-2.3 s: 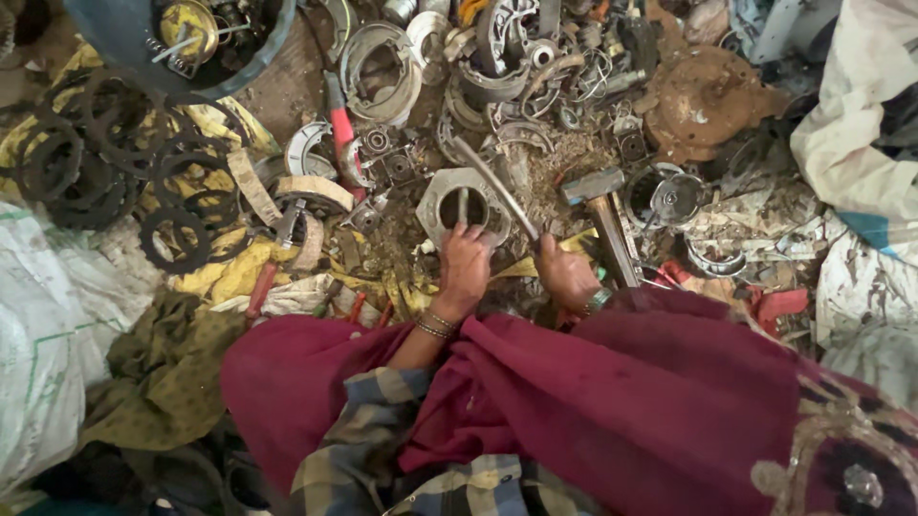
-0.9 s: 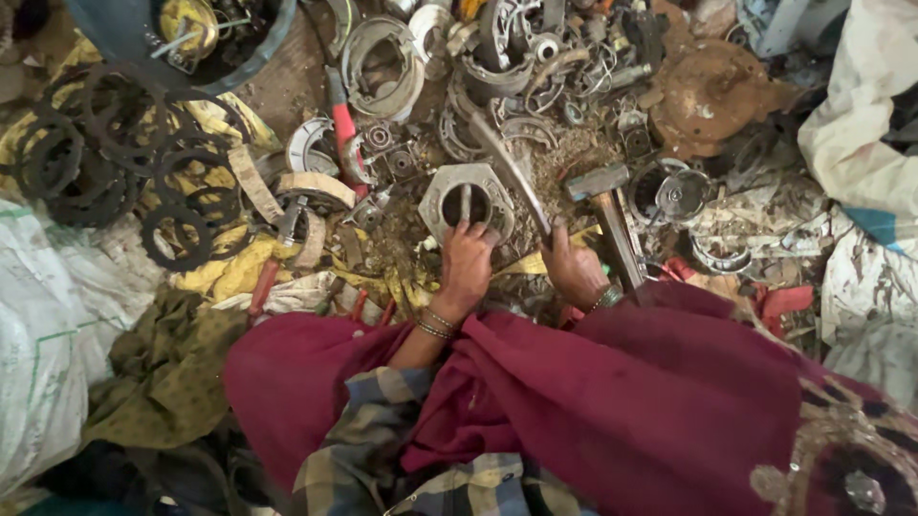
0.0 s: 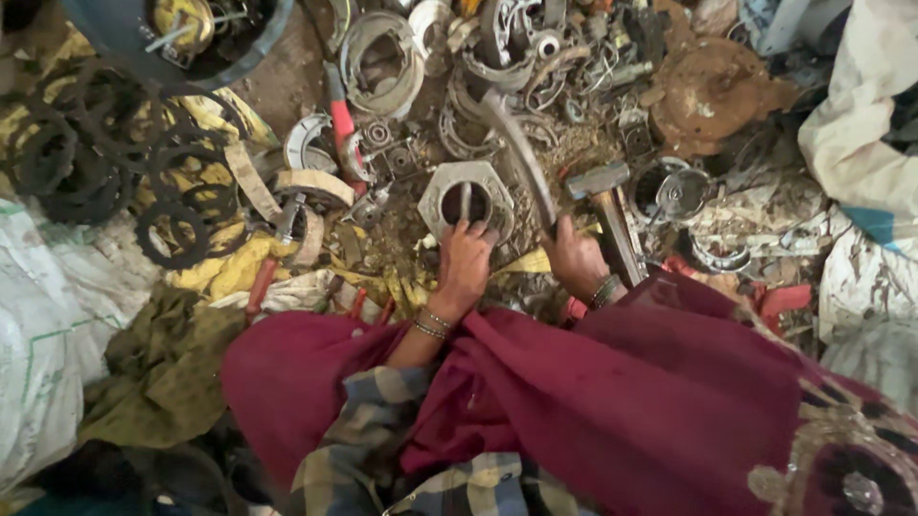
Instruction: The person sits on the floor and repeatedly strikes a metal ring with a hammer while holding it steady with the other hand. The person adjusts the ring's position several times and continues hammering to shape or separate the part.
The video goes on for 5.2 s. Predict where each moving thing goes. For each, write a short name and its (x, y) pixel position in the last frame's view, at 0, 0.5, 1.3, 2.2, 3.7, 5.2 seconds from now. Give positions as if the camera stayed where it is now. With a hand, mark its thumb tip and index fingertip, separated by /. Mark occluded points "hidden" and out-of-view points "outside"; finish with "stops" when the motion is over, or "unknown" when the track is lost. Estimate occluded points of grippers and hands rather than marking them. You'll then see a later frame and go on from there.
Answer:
long steel rod: (528, 172) (535, 162) (526, 202) (550, 188) (622, 211) (517, 219)
left hand: (485, 252)/(492, 238) (484, 251)/(491, 234) (476, 225)/(474, 209) (476, 240)/(471, 225) (473, 241)/(472, 228) (476, 249)/(472, 233)
right hand: (546, 242)/(563, 227) (543, 236)/(550, 220) (548, 262)/(564, 251) (558, 249)/(573, 245) (568, 243)/(598, 231) (541, 264)/(558, 256)

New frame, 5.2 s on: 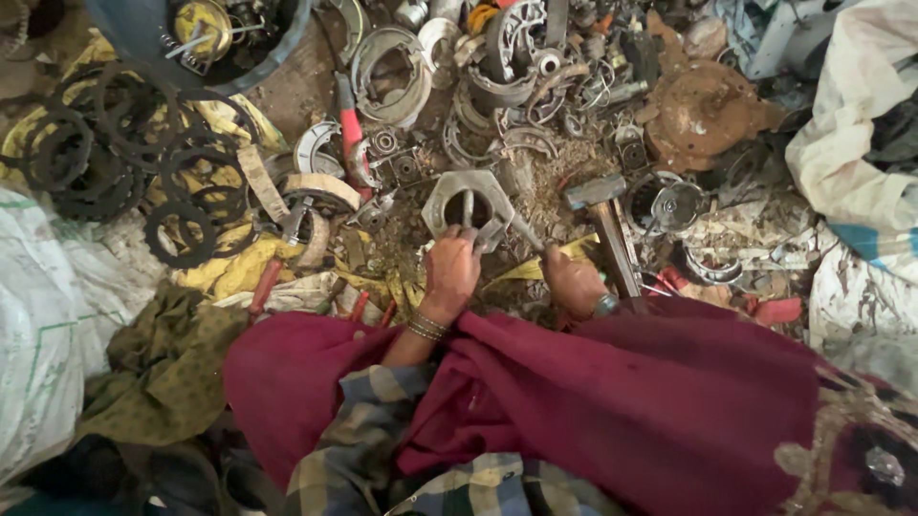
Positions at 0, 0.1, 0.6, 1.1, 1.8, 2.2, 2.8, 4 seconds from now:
long steel rod: (519, 226) (534, 197) (543, 183) (540, 182) (493, 224) (528, 239) (503, 213) (559, 227)
right hand: (543, 270)/(559, 263) (548, 260)/(564, 250) (557, 258)/(573, 252) (555, 260)/(574, 249) (548, 271)/(556, 256) (553, 257)/(568, 247) (545, 262)/(555, 253) (559, 263)/(577, 246)

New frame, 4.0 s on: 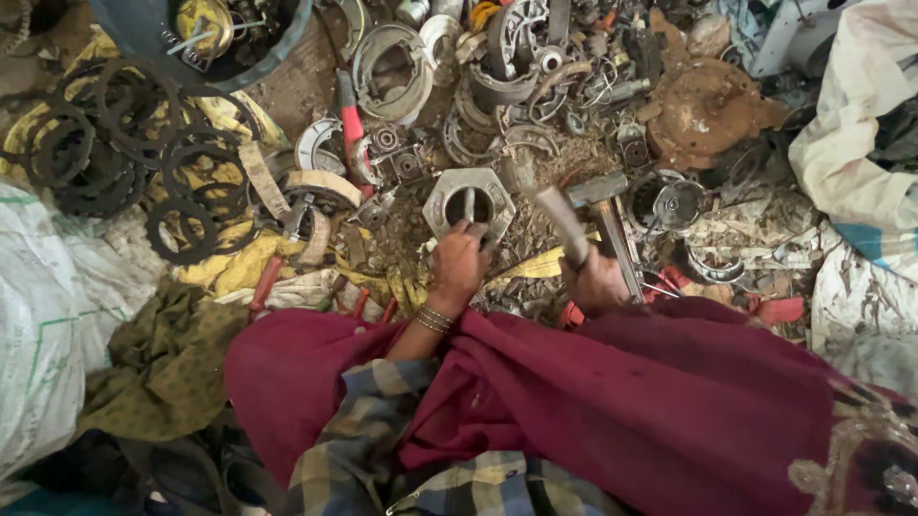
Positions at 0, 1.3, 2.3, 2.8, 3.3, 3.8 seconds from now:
long steel rod: (562, 224) (554, 216) (499, 207) (529, 203) (526, 194) (534, 188)
right hand: (561, 260)/(580, 243) (566, 256)/(580, 243) (549, 258)/(558, 250) (555, 256)/(566, 246) (550, 260)/(566, 252) (548, 256)/(563, 236)

